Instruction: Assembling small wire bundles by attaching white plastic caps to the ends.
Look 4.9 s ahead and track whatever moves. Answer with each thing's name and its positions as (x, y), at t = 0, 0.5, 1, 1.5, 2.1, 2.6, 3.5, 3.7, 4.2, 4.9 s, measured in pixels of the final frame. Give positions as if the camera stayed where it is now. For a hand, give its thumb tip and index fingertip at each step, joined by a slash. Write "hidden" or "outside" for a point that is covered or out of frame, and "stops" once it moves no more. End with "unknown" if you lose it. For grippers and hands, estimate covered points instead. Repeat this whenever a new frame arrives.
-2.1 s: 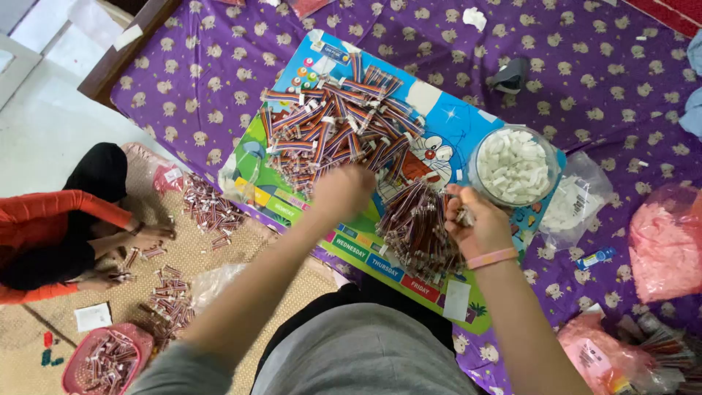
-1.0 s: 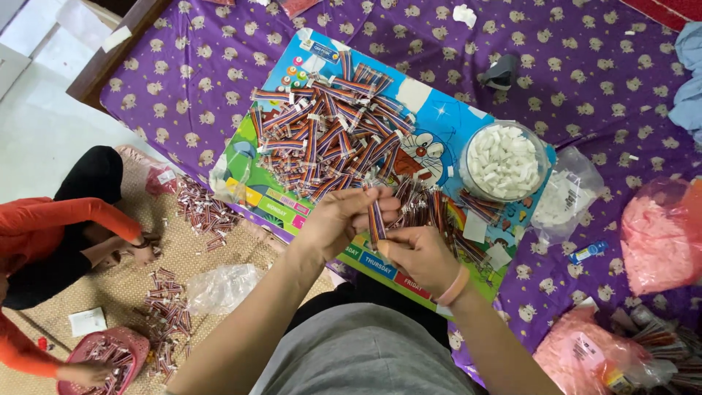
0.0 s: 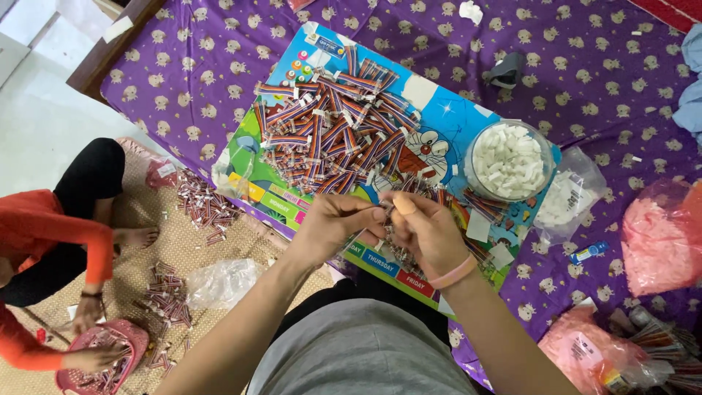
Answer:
striped ribbon wire bundle: (371, 223) (363, 243) (363, 242) (349, 245) (345, 248) (344, 247) (361, 227) (361, 228) (370, 224) hidden
left hand: (387, 214)/(387, 223) (375, 246)/(383, 252) (378, 240)/(384, 253) (373, 244)/(376, 252) (373, 247)/(374, 255) (374, 248)/(376, 253) (380, 232)/(383, 246) (371, 234)/(370, 251) (373, 223)/(372, 236) (388, 205)/(379, 201)
right hand: (395, 202)/(382, 194) (400, 228)/(381, 214) (387, 233)/(381, 225) (398, 236)/(388, 219) (394, 239)/(385, 224) (393, 239)/(384, 222) (385, 226)/(383, 217) (385, 228)/(383, 221) (386, 230)/(386, 221) (471, 188)/(459, 195)

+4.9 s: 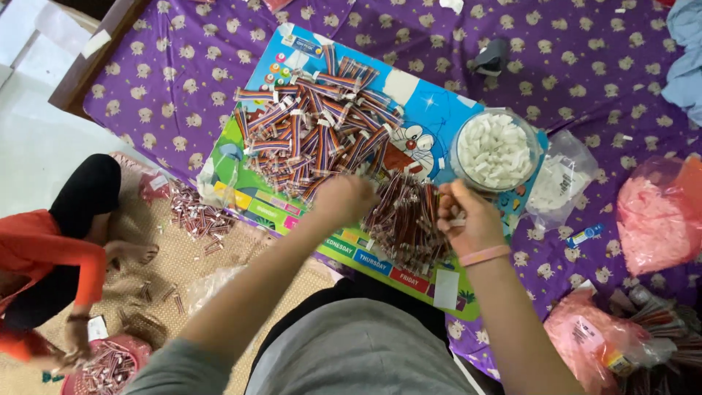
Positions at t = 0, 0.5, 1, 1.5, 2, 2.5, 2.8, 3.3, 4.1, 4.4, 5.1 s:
striped ribbon wire bundle: hidden hidden (371, 207) (366, 241) (362, 219) (359, 232) (355, 233) (350, 223) (344, 229) (349, 228) (353, 215)
left hand: (373, 204)/(364, 200) (391, 223)/(387, 215) (379, 204)/(388, 207) (390, 217)/(387, 239) (367, 210)/(372, 220) (368, 242)/(380, 237) (364, 243)/(374, 242) (361, 230)/(371, 230) (359, 235)/(361, 240) (358, 238)/(359, 241) (364, 227)/(363, 232)
right hand: (453, 181)/(442, 188) (386, 210)/(382, 220) (371, 233)/(378, 252) (382, 198)/(375, 202) (397, 195)/(378, 181) (380, 221)/(369, 203) (377, 229)/(366, 216) (377, 226)/(369, 217) (385, 224)/(373, 213) (380, 227)/(372, 214) (372, 226)/(367, 215)

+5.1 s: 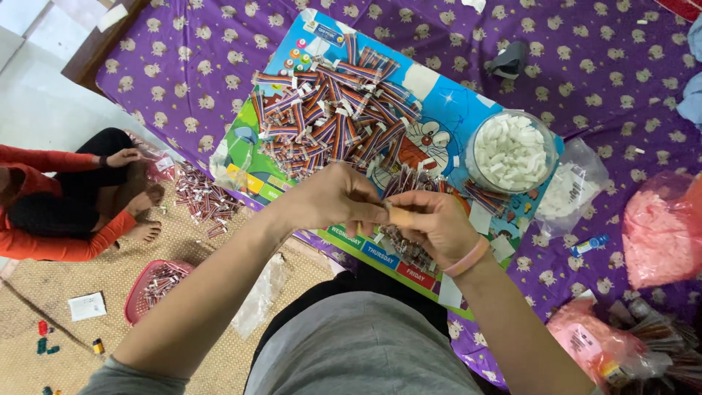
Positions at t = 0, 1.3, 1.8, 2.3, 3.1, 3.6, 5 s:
striped ribbon wire bundle: hidden hidden hidden hidden (399, 199) (396, 233) (357, 235)
left hand: (386, 217)/(383, 222) (382, 216)/(383, 227) (385, 204)/(387, 224) (386, 216)/(376, 215) (409, 206)/(410, 207) (424, 217)/(416, 237) (387, 233)/(390, 237)
right hand: (390, 217)/(385, 206) (390, 220)/(385, 210) (396, 207)/(391, 200) (421, 200)/(411, 205) (390, 224)/(391, 223) (404, 191)/(392, 192) (410, 221)/(398, 213)

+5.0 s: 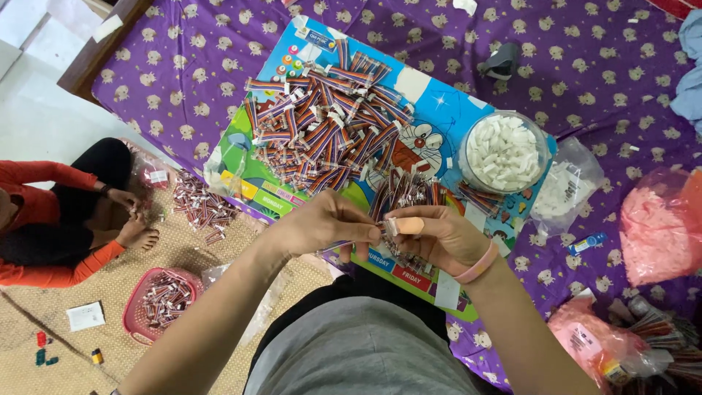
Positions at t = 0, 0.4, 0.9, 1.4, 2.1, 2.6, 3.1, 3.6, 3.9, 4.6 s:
striped ribbon wire bundle: (349, 240) (346, 238) (350, 237) (365, 229) (370, 227) (370, 223) (371, 225) (376, 223) (372, 217) (374, 212)
left hand: (377, 238)/(381, 241) (376, 236)/(378, 241) (373, 239)/(378, 238) (375, 241)/(377, 240) (376, 234)/(377, 238) (373, 228)/(374, 240) (374, 220)/(372, 237) (382, 221)/(376, 241) (373, 221)/(370, 237) (383, 219)/(372, 223)
right hand: (402, 224)/(390, 217) (398, 224)/(387, 213) (393, 231)/(386, 219) (389, 235)/(383, 227) (386, 233)/(384, 222) (378, 230)/(380, 223) (384, 226)/(386, 219) (388, 226)/(389, 218) (379, 226)/(382, 221) (384, 221)/(385, 212)

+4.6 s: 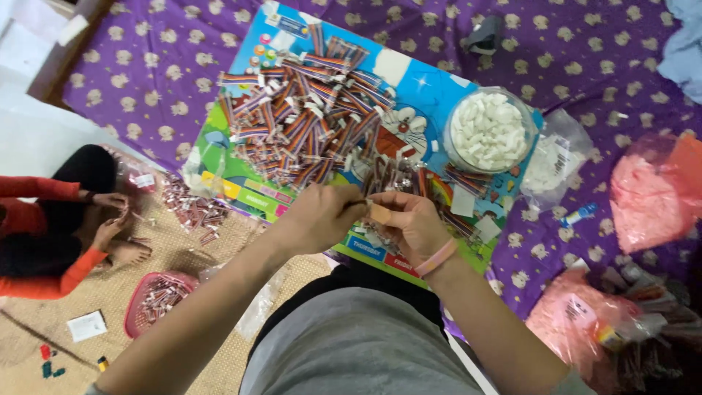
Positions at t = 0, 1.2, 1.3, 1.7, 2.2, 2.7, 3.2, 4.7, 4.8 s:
striped ribbon wire bundle: hidden (453, 207) (465, 205) (431, 193) (419, 196) (394, 216) (384, 243) (354, 241) (351, 242)
left hand: (366, 209)/(356, 214) (428, 211)/(435, 210) (421, 204)/(425, 207) (433, 205)/(436, 209) (431, 215)/(436, 220) (398, 190)/(411, 193) (418, 223)/(412, 244) (375, 242)/(377, 248) (374, 240)/(376, 246)
right hand: (369, 211)/(371, 202) (464, 218)/(460, 220) (476, 212)/(468, 216) (440, 222)/(429, 224) (419, 234)/(412, 240) (409, 239)/(400, 240) (399, 203)/(391, 199) (401, 228)/(389, 220) (402, 230)/(389, 222)

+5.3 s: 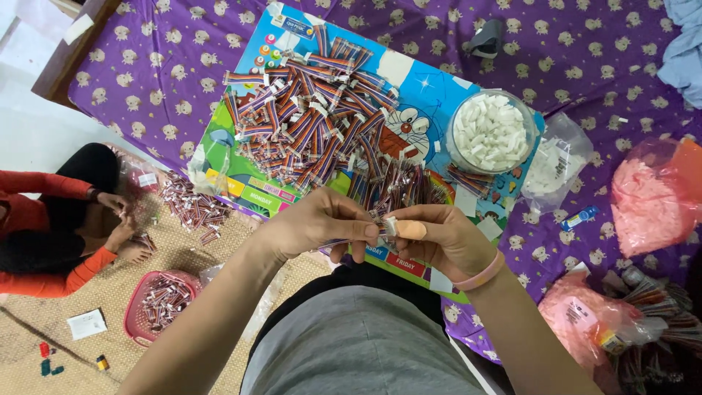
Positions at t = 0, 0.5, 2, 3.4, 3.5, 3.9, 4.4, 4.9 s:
striped ribbon wire bundle: (351, 237) (372, 221) (369, 206) hidden hidden hidden hidden hidden
small white plastic connector cap: (391, 227) (390, 225) (382, 209) hidden hidden hidden hidden hidden
striped ribbon wire bundle: hidden hidden hidden (400, 173) (401, 176) (402, 189) (383, 213) (382, 195)
left hand: (376, 237)/(380, 240) (378, 236)/(377, 240) (373, 209)/(371, 224) (394, 181)/(395, 182) (397, 183)/(398, 183) (411, 204)/(414, 201) (397, 193)/(408, 197) (397, 205)/(407, 206)
right hand: (405, 227)/(392, 217) (400, 226)/(389, 219) (382, 212)/(380, 207) (484, 144)/(475, 133) (437, 172)/(429, 176) (408, 215)/(404, 219) (418, 207)/(408, 208) (385, 226)/(385, 231)

